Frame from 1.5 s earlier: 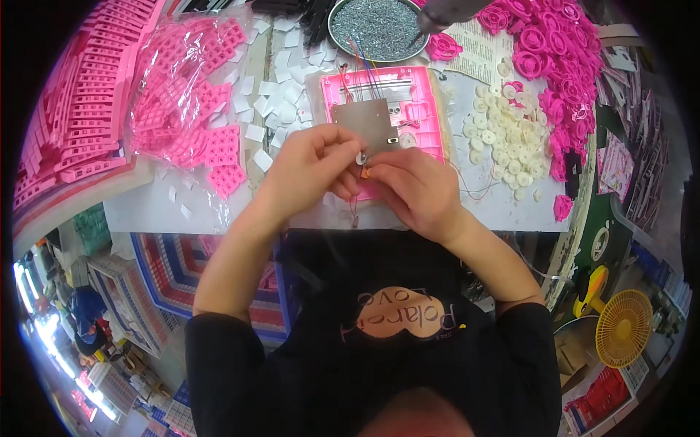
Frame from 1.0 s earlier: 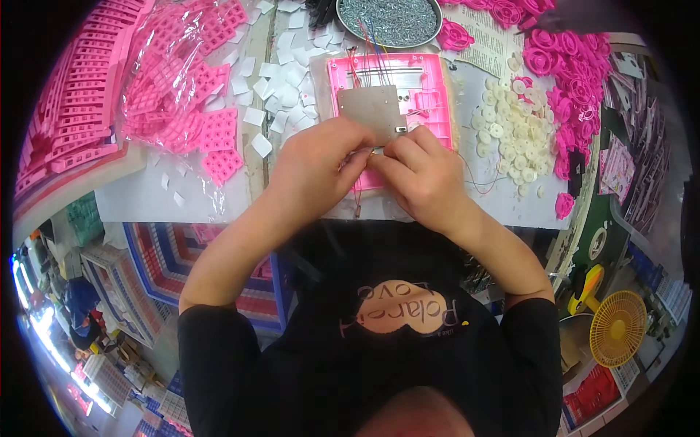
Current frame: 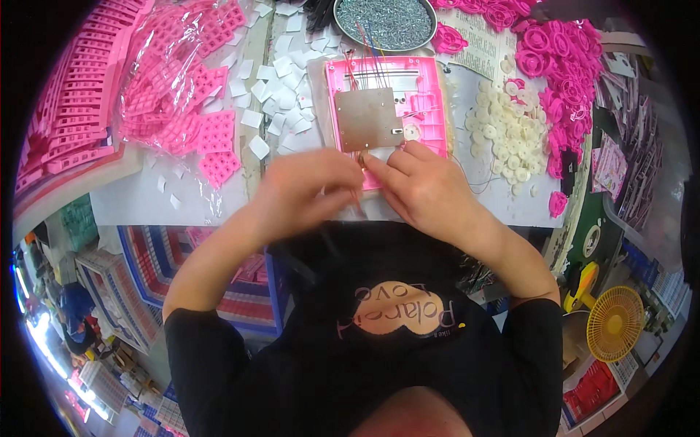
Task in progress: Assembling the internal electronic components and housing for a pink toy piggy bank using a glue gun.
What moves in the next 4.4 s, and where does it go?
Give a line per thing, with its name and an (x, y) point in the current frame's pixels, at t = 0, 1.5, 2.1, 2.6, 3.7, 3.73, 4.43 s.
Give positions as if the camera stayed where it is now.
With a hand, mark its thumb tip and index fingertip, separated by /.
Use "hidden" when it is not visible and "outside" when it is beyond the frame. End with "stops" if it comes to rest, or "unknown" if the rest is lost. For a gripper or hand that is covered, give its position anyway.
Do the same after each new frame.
left hand: (346, 185)/(352, 174) (354, 162)/(352, 133) (361, 160)/(360, 119) (406, 196)/(426, 179) (356, 75)/(346, 63) (350, 68)/(338, 59) (377, 64)/(376, 54)
right hand: (387, 188)/(372, 161) (431, 182)/(434, 173) (432, 179)/(442, 175) (447, 204)/(430, 166) (383, 72)/(393, 73) (384, 74)/(392, 74) (380, 110)/(370, 96)

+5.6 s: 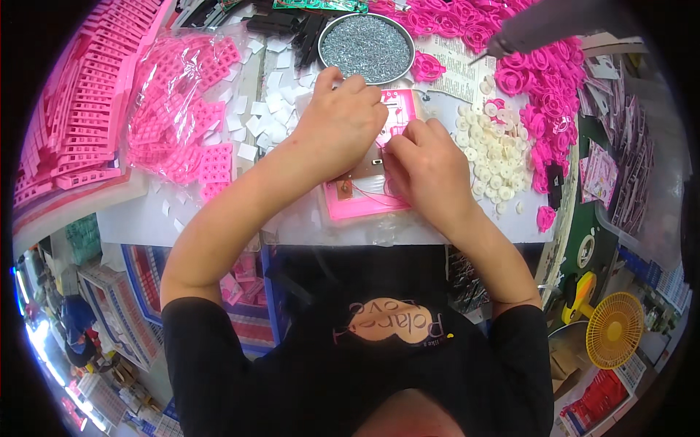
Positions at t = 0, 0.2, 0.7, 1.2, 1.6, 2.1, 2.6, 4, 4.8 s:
left hand: (372, 124)/(372, 121) (375, 130)/(373, 123) (369, 112)/(361, 109) (373, 114)/(367, 109) (376, 112)/(370, 108) (352, 81)/(345, 77) (339, 98)/(332, 94) (345, 125)/(345, 117) (337, 139)/(340, 132)
right hand: (391, 156)/(396, 151) (392, 155)/(397, 149) (387, 131)/(392, 123) (397, 148)/(390, 138) (397, 143)/(387, 130) (390, 148)/(381, 129) (393, 152)/(387, 139) (370, 121)/(376, 112) outside

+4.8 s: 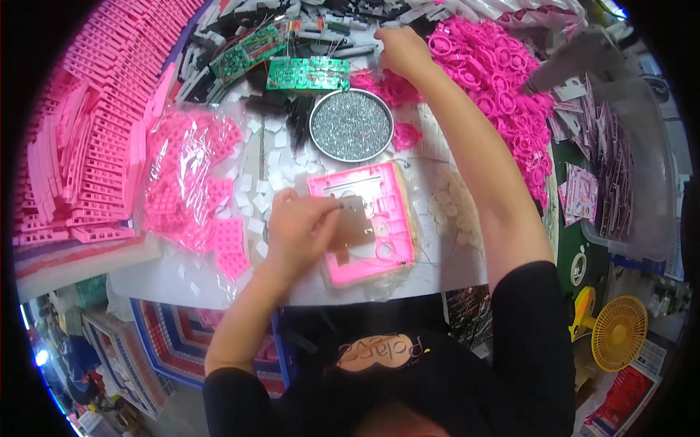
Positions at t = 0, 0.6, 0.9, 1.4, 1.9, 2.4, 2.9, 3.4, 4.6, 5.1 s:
grey and black roller mechanism: (377, 46) (416, 126) (343, 221) (360, 214) (364, 212) (360, 220) (366, 216) (361, 222) (364, 216) (364, 216)
grey electric screwdriver: (571, 60) (571, 60) (571, 60) (571, 60) (571, 60) (571, 60) (571, 60) (571, 60) (571, 60) (431, 59)
left hand: (333, 213)/(336, 207) (330, 210)/(330, 206) (328, 204)/(327, 198) (326, 200)/(326, 194) (341, 203)/(341, 197) (333, 220)/(343, 210) (339, 222)/(343, 209) (346, 216)/(339, 214) (349, 186)/(341, 184) (355, 123)/(345, 124)
right hand: (384, 49)/(378, 42) (418, 134)/(433, 127) (363, 231)/(362, 210) (362, 232)/(354, 180) (390, 228)/(373, 197) (387, 228)/(362, 208) (387, 226)/(364, 200) (387, 228)/(363, 208) (403, 205)/(389, 169) (416, 41)/(411, 2)

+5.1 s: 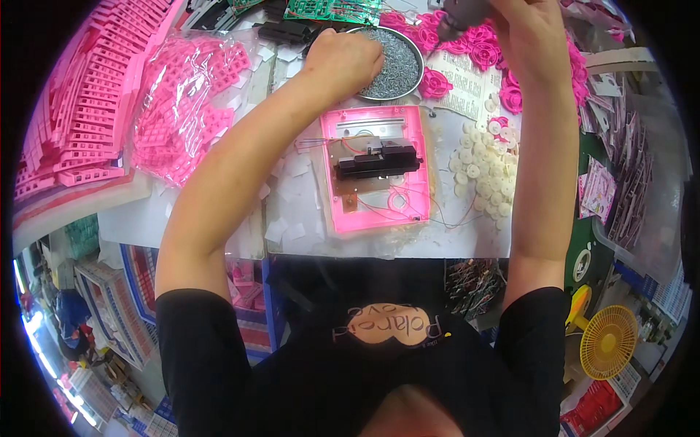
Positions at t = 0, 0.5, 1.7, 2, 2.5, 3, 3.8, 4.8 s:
grey and black roller mechanism: (377, 162) (395, 159) (370, 170) (385, 157) (381, 123) (371, 122) (371, 122) (392, 122)
grey electric screwdriver: (465, 15) (583, 188) (511, 173) (517, 53) hidden hidden (527, 29) (556, 89)
left hand: (375, 64)/(363, 64) (384, 176)/(383, 170) (366, 183)/(360, 157) (365, 180)/(356, 148) (363, 171)/(347, 121) (360, 166)/(354, 123) (380, 66)/(366, 64) (394, 135)/(388, 120)
right hand: outside (509, 195)/(510, 125) (353, 165)/(368, 141) (391, 176)/(382, 71) (392, 117)/(406, 124) (396, 138)/(386, 114) (488, 55)/outside (447, 81)/(453, 54)

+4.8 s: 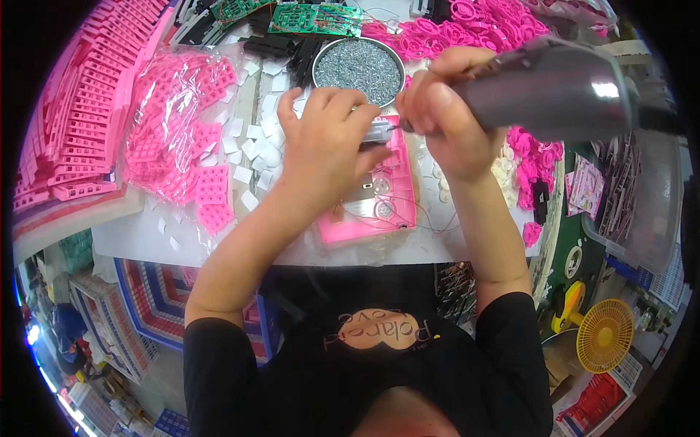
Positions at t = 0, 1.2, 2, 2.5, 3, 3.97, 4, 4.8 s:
grey electric screwdriver: (536, 93) (577, 74) stops
magenta plastic knob: hidden (401, 83) (383, 188) (375, 191) (381, 189) stops
pink plastic door panel: hidden hidden hidden hidden (64, 115) (341, 146) (346, 153) (340, 162)
printed cartoon card: hidden hidden hidden hidden hidden (342, 190) (339, 184) (313, 182)
left hand: (379, 145)/(372, 130) (207, 319)/(200, 271) (336, 187)/(346, 136) unknown
right hand: (426, 91)/(432, 63) (397, 87)/(401, 85) (396, 176)/(387, 166) (393, 194)/(376, 177) (527, 155)/(528, 143) (360, 268)/(338, 234) (346, 262)/(316, 229) (349, 226)/(351, 156)

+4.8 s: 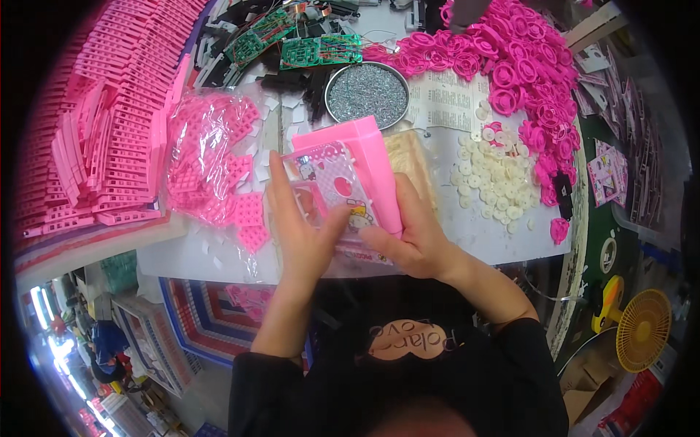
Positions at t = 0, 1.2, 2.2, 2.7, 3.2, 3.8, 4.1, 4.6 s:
pink plastic door panel: (355, 180) (334, 189) (351, 137) (383, 194) (380, 187) (378, 185) (378, 185) (377, 191)
printed cartoon card: (334, 200) (330, 207) (358, 168) hidden hidden hidden hidden hidden
small white plastic disc: hidden hidden hidden hidden (464, 142) (437, 168) (411, 208) hidden
left hand: (349, 208)/(275, 159) (251, 170)/(264, 162) (274, 182)/(280, 142) (344, 248)/(355, 229) (378, 239)/(388, 213) (399, 220)/(403, 202) (407, 212)/(409, 214) (383, 235)/(383, 217)
right hand: (365, 235)/(364, 174) (384, 251)/(367, 196) (418, 193)/(404, 157) (429, 213)/(419, 183) (469, 154)/(468, 140) (443, 177)/(432, 158) (418, 211)/(416, 197) (406, 195)/(406, 187)

